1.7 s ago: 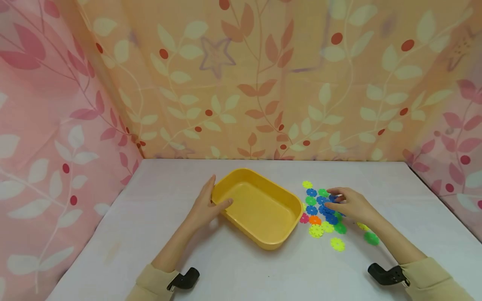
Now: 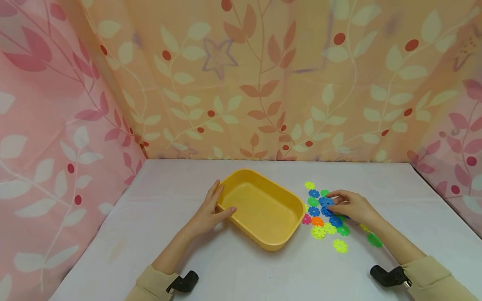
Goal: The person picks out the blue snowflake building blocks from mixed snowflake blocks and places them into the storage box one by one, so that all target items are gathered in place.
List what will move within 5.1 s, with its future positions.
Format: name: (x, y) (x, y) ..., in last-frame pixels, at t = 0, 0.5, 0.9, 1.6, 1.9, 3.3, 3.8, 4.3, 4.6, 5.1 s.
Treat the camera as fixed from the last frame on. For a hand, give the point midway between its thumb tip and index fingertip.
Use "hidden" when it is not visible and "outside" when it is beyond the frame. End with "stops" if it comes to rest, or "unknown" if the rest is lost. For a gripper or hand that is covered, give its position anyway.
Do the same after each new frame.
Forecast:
blue snowflake block: (330, 203) (329, 202) (328, 204) (299, 187) (261, 178) (228, 203) stops
right hand: (327, 202) (326, 202) (327, 203) (299, 183) (260, 175) (228, 205) (228, 205) (229, 198) (241, 175) (292, 181)

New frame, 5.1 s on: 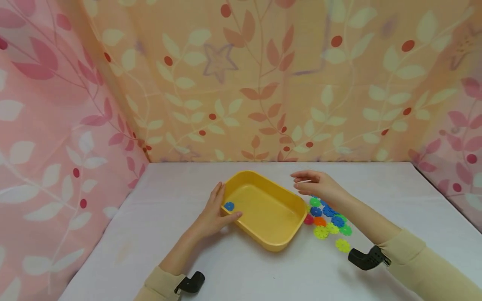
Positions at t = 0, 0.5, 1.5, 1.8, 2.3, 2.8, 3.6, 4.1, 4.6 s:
blue snowflake block: hidden hidden (334, 206) (334, 205) (336, 203) (334, 202) (302, 190) (267, 178) (241, 176)
right hand: (293, 181) (319, 201) (333, 205) (334, 205) (334, 202) (331, 200) (301, 190) (266, 178) (241, 175)

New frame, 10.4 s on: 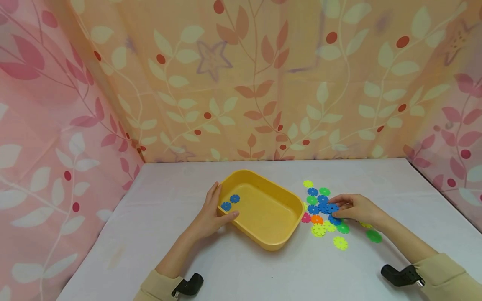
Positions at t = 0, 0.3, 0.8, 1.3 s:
blue snowflake block: (333, 208) (330, 204) (277, 175) (239, 171)
right hand: (330, 211) (327, 206) (274, 176) (238, 172)

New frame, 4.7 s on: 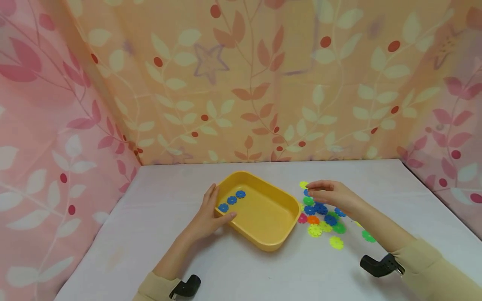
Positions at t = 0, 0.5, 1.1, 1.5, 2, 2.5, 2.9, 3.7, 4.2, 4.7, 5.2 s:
blue snowflake block: (321, 208) (320, 207) (320, 208) (320, 208) (319, 207) (318, 204) (314, 194) (235, 191) (237, 216) stops
right hand: (307, 190) (320, 208) (318, 210) (318, 210) (317, 210) (316, 206) (313, 193) (233, 191) (235, 215) stops

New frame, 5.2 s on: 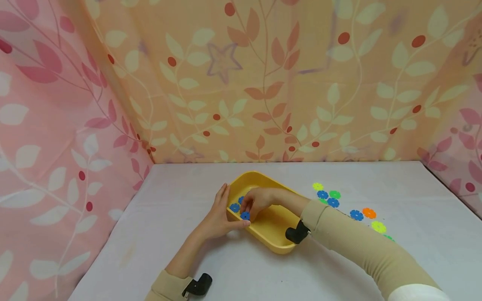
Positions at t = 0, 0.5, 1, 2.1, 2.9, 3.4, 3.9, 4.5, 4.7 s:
blue snowflake block: hidden hidden hidden (345, 227) (345, 227) (344, 225) (343, 226) (285, 191) (267, 189)
right hand: (246, 218) (246, 217) (258, 196) (343, 225) (342, 230) (340, 229) (340, 228) (282, 193) (264, 190)

